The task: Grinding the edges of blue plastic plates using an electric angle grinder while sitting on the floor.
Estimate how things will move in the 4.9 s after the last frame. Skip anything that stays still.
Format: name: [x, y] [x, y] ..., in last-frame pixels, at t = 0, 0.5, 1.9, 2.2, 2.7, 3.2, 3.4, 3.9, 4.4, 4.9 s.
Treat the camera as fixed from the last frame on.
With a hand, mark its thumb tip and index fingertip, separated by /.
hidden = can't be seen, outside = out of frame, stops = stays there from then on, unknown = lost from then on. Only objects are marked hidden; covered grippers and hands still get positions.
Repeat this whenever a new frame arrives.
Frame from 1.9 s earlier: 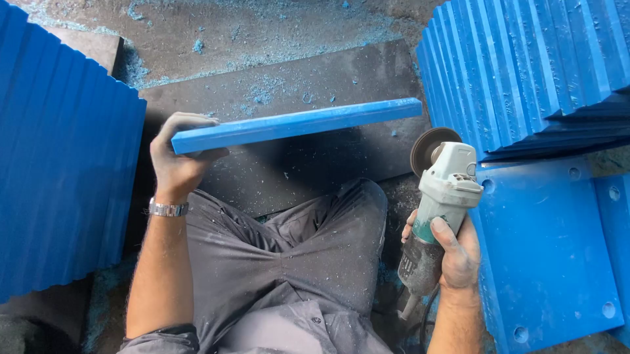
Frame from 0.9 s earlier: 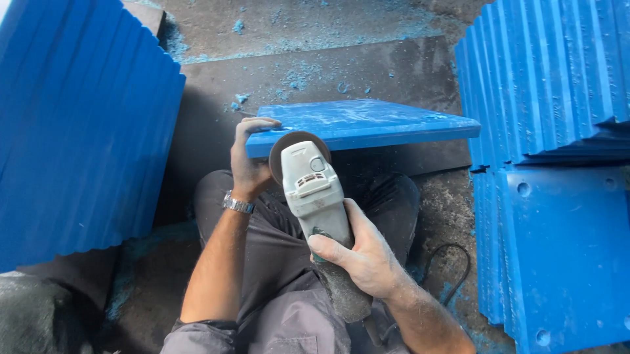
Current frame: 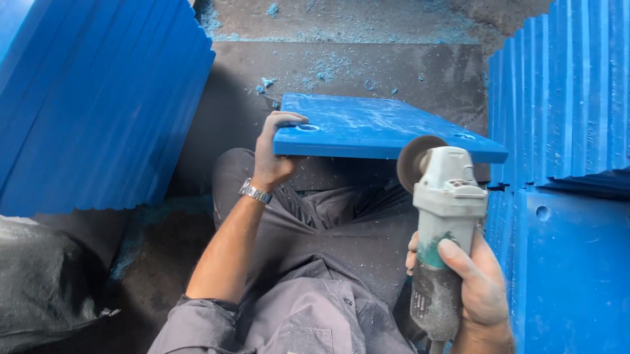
blue plastic plate with corner holes: [374, 126] [355, 120] [345, 120] [347, 120] [363, 119] [400, 62] [407, 53] [367, 66] [408, 105] [387, 128]
electric angle grinder: [443, 234] [362, 220] [345, 213] [337, 213] [468, 239] [510, 270] [506, 269] [485, 279] [494, 272] [498, 244]
left hand: [312, 150]/[296, 119] [313, 163]/[299, 138] [321, 175]/[300, 143] [321, 176]/[300, 142] [316, 154]/[306, 132] [352, 32]/outside [410, 44]/[403, 9] [485, 83]/[491, 54] [337, 91]/[331, 66] [309, 129]/[298, 103]
right hand: [446, 243]/[430, 218] [356, 233]/[356, 212] [334, 221]/[342, 204] [327, 220]/[335, 204] [475, 246]/[461, 221] [523, 271]/[506, 248] [516, 267]/[496, 253] [494, 276]/[476, 267] [484, 272]/[483, 255] [481, 248]/[485, 232]

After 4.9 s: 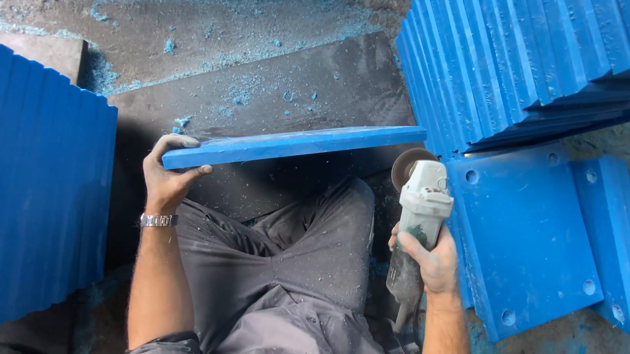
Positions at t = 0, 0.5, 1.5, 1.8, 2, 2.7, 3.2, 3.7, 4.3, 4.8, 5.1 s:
blue plastic plate with corner holes: [293, 144] [288, 139] [286, 142] [282, 146] [287, 143] [269, 149] [274, 144] [278, 141] [274, 144] [279, 149] [283, 149]
electric angle grinder: [418, 226] [444, 192] [391, 194] [382, 198] [290, 199] [299, 201] [306, 206] [290, 208] [298, 195] [248, 212] [256, 223]
left hand: [215, 169]/[194, 147] [213, 162]/[188, 143] [212, 171]/[186, 148] [212, 167]/[189, 147] [202, 159]/[188, 147] [209, 168]/[183, 147] [214, 164]/[186, 145] [211, 159]/[184, 144] [214, 165]/[186, 146] stops
right hand: [403, 236]/[407, 217] [431, 195]/[438, 176] [376, 200]/[382, 185] [363, 206]/[377, 183] [275, 220]/[298, 184] [283, 218]/[297, 194] [288, 222]/[299, 200] [268, 228]/[287, 193] [281, 209]/[294, 186] [223, 238]/[242, 204] [244, 241]/[254, 210]

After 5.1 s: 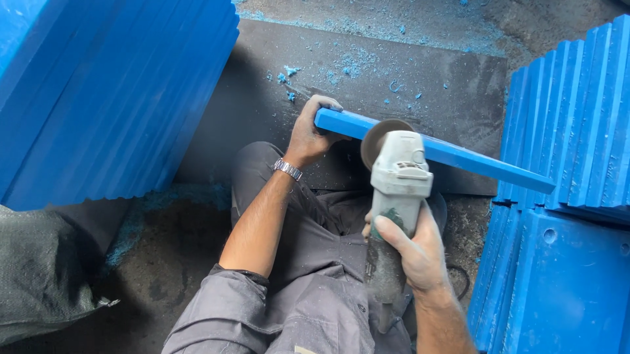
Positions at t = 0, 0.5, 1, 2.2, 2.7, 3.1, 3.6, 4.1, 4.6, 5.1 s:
blue plastic plate with corner holes: [425, 148] [425, 147] [422, 148] [412, 157] [436, 138] [420, 99] [476, 111] [443, 135] [437, 138] [439, 138]
electric angle grinder: [396, 208] [387, 216] [493, 252] [536, 273] [533, 306] [514, 322] [543, 310] [594, 270] [595, 247] [573, 245]
left hand: [345, 133]/[336, 107] [346, 134]/[337, 109] [346, 139]/[334, 113] [334, 142]/[332, 124] [472, 152]/[497, 134] [531, 123]/[545, 104] [405, 95]/[409, 66] [373, 140]/[370, 112] [362, 150]/[363, 119] [366, 150]/[362, 119]
right hand: [384, 221]/[391, 195] [377, 219]/[376, 204] [497, 250]/[488, 231] [542, 271]/[527, 252] [540, 308]/[528, 289] [520, 323]/[508, 305] [542, 318]/[533, 285] [580, 275]/[579, 249] [582, 249]/[577, 228] [557, 247]/[558, 223]

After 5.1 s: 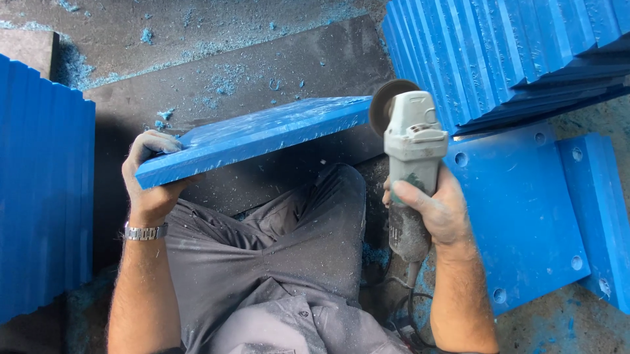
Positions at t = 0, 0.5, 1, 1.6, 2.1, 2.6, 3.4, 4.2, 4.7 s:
blue plastic plate with corner holes: [271, 130] [267, 135] [259, 135] [252, 139] [252, 140] [248, 140] [239, 146] [271, 146] [265, 145]
electric angle grinder: [413, 175] [347, 188] [335, 193] [307, 204] [326, 201] [247, 224] [263, 235] [380, 218] [431, 237]
left hand: [207, 175]/[177, 151] [208, 175]/[177, 154] [204, 174]/[172, 156] [200, 170]/[164, 155] [203, 169]/[163, 151] [198, 168]/[162, 151] [203, 172]/[172, 156] [205, 182]/[183, 169] [204, 172]/[153, 161]
right hand: [395, 186]/[401, 159] [334, 211]/[345, 169] [314, 218]/[328, 181] [289, 220]/[301, 189] [305, 212]/[312, 189] [221, 255]/[237, 207] [247, 251]/[259, 214] [370, 221]/[366, 204] [432, 232]/[424, 214]

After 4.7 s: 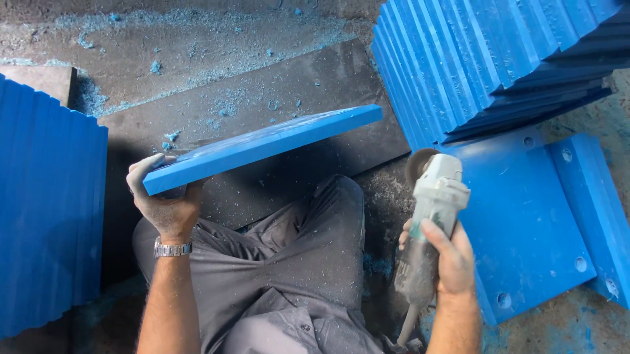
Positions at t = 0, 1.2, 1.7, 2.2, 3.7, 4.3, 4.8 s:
blue plastic plate with corner holes: [266, 144] [261, 124] [203, 96] [171, 132] [169, 183] [135, 183] [114, 192]
electric angle grinder: [431, 226] [440, 227] [401, 252] [410, 242] [297, 263] [264, 277] [281, 260]
left hand: [208, 171]/[159, 161] [235, 130]/[222, 116] [330, 68]/[323, 31] [149, 118]/[120, 115] [91, 272]/[99, 214] [59, 290]/[46, 229] [52, 292]/[48, 234]
right hand: [431, 221]/[424, 205] [448, 216]/[437, 208] [405, 239]/[396, 238] [410, 242]/[400, 230] [310, 256]/[272, 266] [247, 287]/[225, 301] [265, 262]/[243, 279]

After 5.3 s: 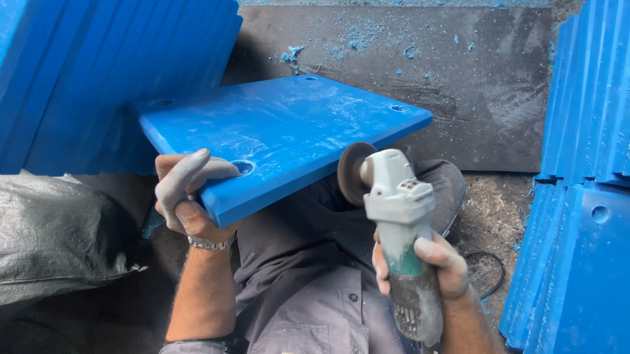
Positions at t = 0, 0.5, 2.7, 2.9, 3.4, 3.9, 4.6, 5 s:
blue plastic plate with corner holes: [283, 133] [307, 135] [303, 127] [344, 142] [283, 157] [239, 122] outside outside
electric angle grinder: [404, 241] [406, 240] [498, 235] [477, 229] [477, 229] [477, 229] hidden hidden
left hand: [193, 213]/[202, 156] [212, 200]/[203, 160] [230, 155]/[236, 159] [298, 223]/[304, 162] [210, 178]/[212, 151] [135, 238]/[139, 176] outside outside
right hand: [428, 236]/[380, 230] [426, 247]/[381, 244] [479, 230]/[510, 232] [423, 188]/[406, 192] [379, 175]/[365, 165] [371, 145]/[359, 116] outside outside

